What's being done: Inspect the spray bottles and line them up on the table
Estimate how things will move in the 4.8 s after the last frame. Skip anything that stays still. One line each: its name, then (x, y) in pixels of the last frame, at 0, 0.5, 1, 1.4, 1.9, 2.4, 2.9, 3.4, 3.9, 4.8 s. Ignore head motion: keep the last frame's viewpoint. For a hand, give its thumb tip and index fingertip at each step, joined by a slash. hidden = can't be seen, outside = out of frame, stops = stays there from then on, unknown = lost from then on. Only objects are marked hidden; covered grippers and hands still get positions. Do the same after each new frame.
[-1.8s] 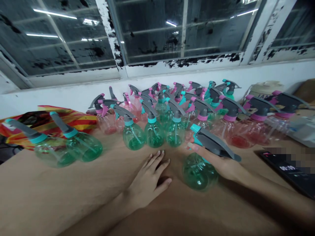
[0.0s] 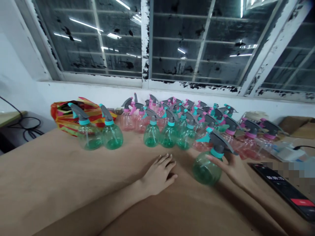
green spray bottle with grey and teal trigger: (210, 162) (155, 151) (134, 133) (133, 128) stops
green spray bottle with grey and teal trigger: (152, 130) (152, 130) (152, 130) (152, 130) (152, 132) (166, 159) (201, 170) (208, 167) (209, 160) (210, 159)
left hand: (177, 176)/(177, 164) (137, 179)/(141, 168) (124, 180)/(128, 168) (124, 179)/(128, 167) (124, 178)/(129, 165) (145, 187)/(145, 160) (203, 195)/(197, 159) (211, 194)/(203, 159) (186, 180)/(186, 159) (186, 179)/(185, 160)
right hand: (208, 155)/(208, 149) (153, 146)/(155, 141) (126, 126)/(132, 125) (131, 134)/(140, 123) (149, 129)/(156, 124) (162, 159)/(170, 146) (205, 174)/(202, 154) (207, 154)/(199, 138) (202, 147)/(195, 140) (200, 147)/(199, 146)

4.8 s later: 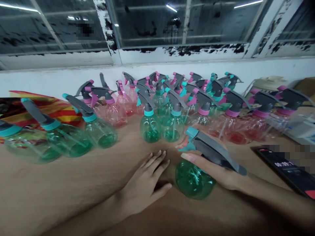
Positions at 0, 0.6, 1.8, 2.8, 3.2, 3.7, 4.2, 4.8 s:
right hand: (182, 156)/(182, 153) (185, 159)/(177, 147) (185, 160)/(178, 154) unknown

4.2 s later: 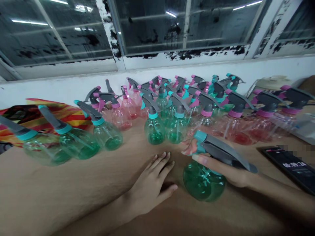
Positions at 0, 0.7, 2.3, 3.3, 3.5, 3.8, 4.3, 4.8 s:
green spray bottle with grey and teal trigger: (206, 172) (204, 170) hidden (129, 139) (129, 132) (129, 129) (130, 126) (130, 126)
left hand: (177, 188)/(175, 163) (177, 188)/(174, 163) (175, 187)/(174, 164) (121, 186)/(126, 181) (122, 185)/(126, 179) (119, 183)/(124, 175) (116, 175)/(119, 167) (116, 174)/(118, 166)
right hand: (194, 159)/(192, 157) (193, 156)/(185, 139) unknown

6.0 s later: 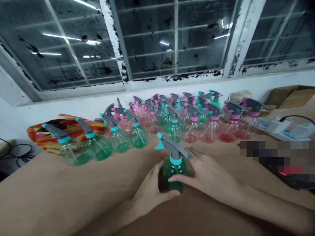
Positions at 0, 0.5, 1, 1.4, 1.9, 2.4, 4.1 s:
green spray bottle with grey and teal trigger: (174, 168) (218, 170) (196, 150) (192, 147) stops
left hand: (176, 192)/(169, 161) (219, 204)/(207, 161) (172, 167)/(169, 149) (172, 169)/(170, 153) stops
right hand: (172, 175)/(179, 160) (208, 153)/(201, 144) (186, 137)/(181, 135) (184, 139)/(181, 135) (184, 137)/(179, 133) (185, 137)/(179, 132) (185, 138)/(181, 133)

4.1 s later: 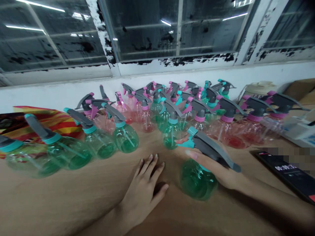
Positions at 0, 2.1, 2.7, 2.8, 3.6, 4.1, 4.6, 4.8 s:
green spray bottle with grey and teal trigger: (201, 170) (202, 172) (202, 172) (202, 172) (202, 174) (201, 172) (150, 146) (149, 139)
left hand: (166, 185)/(164, 165) (166, 185)/(165, 165) (166, 185)/(165, 165) (166, 185)/(165, 165) (167, 186)/(165, 165) (167, 188)/(165, 168) (133, 190)/(138, 175) (133, 190)/(136, 175)
right hand: (188, 154)/(182, 144) (189, 157)/(182, 149) (189, 157)/(182, 151) (189, 156)/(182, 149) (188, 166)/(185, 152) (201, 178)/(198, 159) (141, 147)/(150, 139) (141, 138)/(150, 132)

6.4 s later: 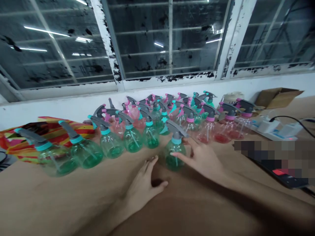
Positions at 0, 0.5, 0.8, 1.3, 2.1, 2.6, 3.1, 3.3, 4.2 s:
pale green spray bottle with grey and teal trigger: (175, 149) (212, 162) (212, 157) (196, 148) stops
left hand: (164, 179)/(159, 156) (215, 189)/(203, 155) (197, 186)/(192, 158) (182, 177)/(185, 163) (179, 175)/(180, 161) stops
right hand: (174, 153)/(182, 142) (208, 153)/(203, 134) (202, 143)/(198, 137) (188, 135)/(183, 128) (189, 137)/(185, 133) (189, 136)/(186, 133) (189, 134)/(188, 135) (189, 136)/(184, 130) (189, 136)/(187, 134)

